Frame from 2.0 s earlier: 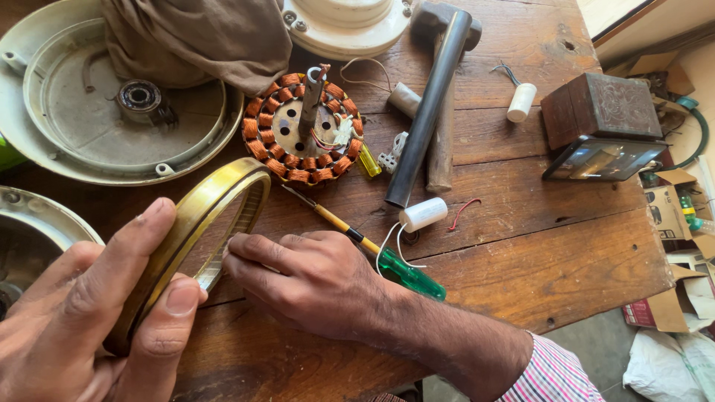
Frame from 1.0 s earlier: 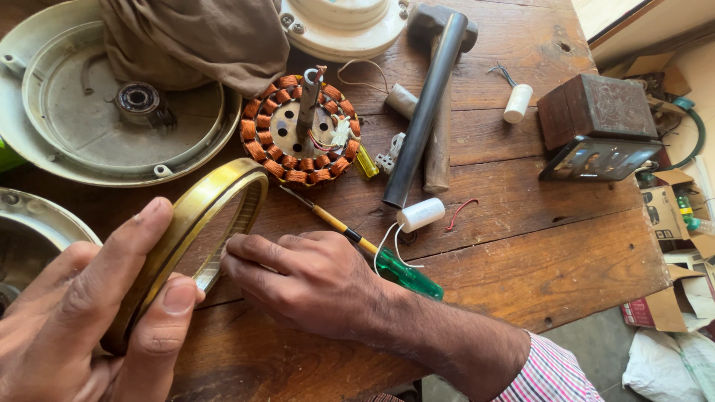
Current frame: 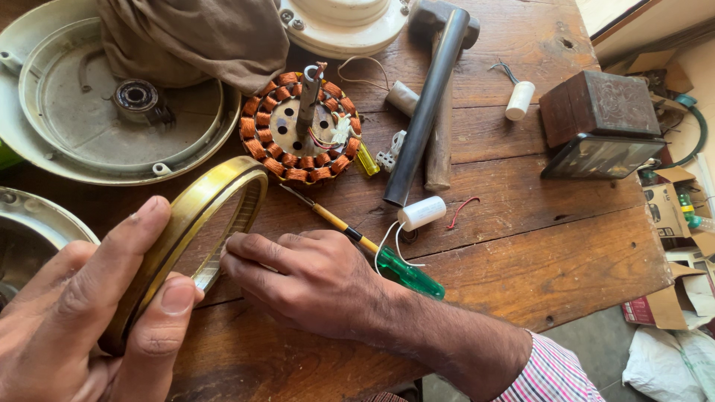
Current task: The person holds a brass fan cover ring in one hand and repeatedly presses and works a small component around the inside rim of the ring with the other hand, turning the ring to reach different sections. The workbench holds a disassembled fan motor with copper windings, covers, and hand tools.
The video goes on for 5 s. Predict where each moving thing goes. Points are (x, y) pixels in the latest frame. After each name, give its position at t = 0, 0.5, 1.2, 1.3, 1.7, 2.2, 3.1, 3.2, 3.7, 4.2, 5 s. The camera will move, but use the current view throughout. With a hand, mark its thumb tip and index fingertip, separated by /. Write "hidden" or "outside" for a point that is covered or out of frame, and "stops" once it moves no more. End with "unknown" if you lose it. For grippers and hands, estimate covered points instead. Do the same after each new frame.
left hand: (187, 281)/(152, 207) (184, 279)/(147, 209) (175, 285)/(143, 215) (174, 289)/(141, 217) (178, 282)/(144, 210) (183, 279)/(149, 207) (180, 280)/(147, 208) (180, 280)/(147, 208) stops
right hand: (254, 290)/(228, 258) (261, 288)/(230, 260) (225, 339)/(202, 309) (238, 326)/(203, 294) (238, 304)/(215, 277) (240, 300)/(211, 272) stops

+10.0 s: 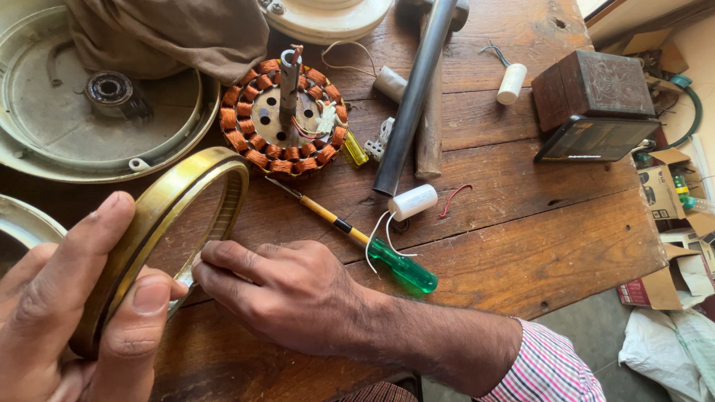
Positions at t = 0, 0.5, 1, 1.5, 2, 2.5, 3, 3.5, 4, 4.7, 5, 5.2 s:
right hand: (231, 296)/(199, 265) (231, 294)/(199, 265) (237, 284)/(206, 260) (226, 302)/(196, 280) (226, 303)/(192, 278) (228, 302)/(193, 279) (228, 305)/(194, 280) (229, 296)/(199, 275) stops

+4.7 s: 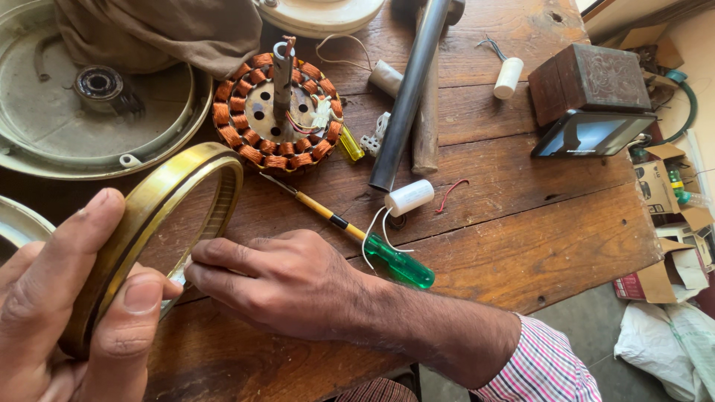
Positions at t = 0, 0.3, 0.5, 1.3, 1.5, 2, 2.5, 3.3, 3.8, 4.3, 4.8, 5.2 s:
right hand: (223, 293)/(192, 274) (226, 293)/(192, 273) (226, 293)/(192, 273) (223, 294)/(192, 273) (223, 294)/(193, 273) (223, 294)/(192, 273) (232, 288)/(200, 264) (233, 299)/(199, 278) (238, 275)/(207, 249) (209, 312)/(177, 286) (224, 296)/(199, 277) (218, 293)/(198, 273)

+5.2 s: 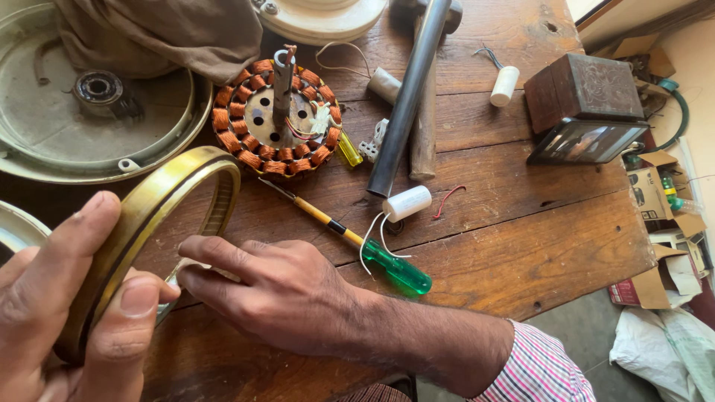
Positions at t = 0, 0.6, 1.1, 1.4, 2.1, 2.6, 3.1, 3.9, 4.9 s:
brass fan cover ring: (147, 250) (148, 250) (148, 250) (148, 250) (148, 249) (146, 246) (142, 243) (144, 239) (137, 240)
left hand: (141, 282)/(97, 207) (142, 282)/(98, 207) (143, 284)/(97, 207) (140, 286)/(95, 207) (139, 282)/(98, 205) (133, 279)/(94, 198) (125, 286)/(82, 205) (127, 271)/(78, 188) (119, 283)/(70, 196)
right hand: (215, 298)/(195, 278) (215, 299)/(188, 276) (215, 299)/(193, 275) (215, 299)/(193, 275) (221, 293)/(196, 270) (223, 304)/(193, 272) (236, 272)/(209, 248) (227, 274)/(206, 245) (231, 285)/(198, 256)

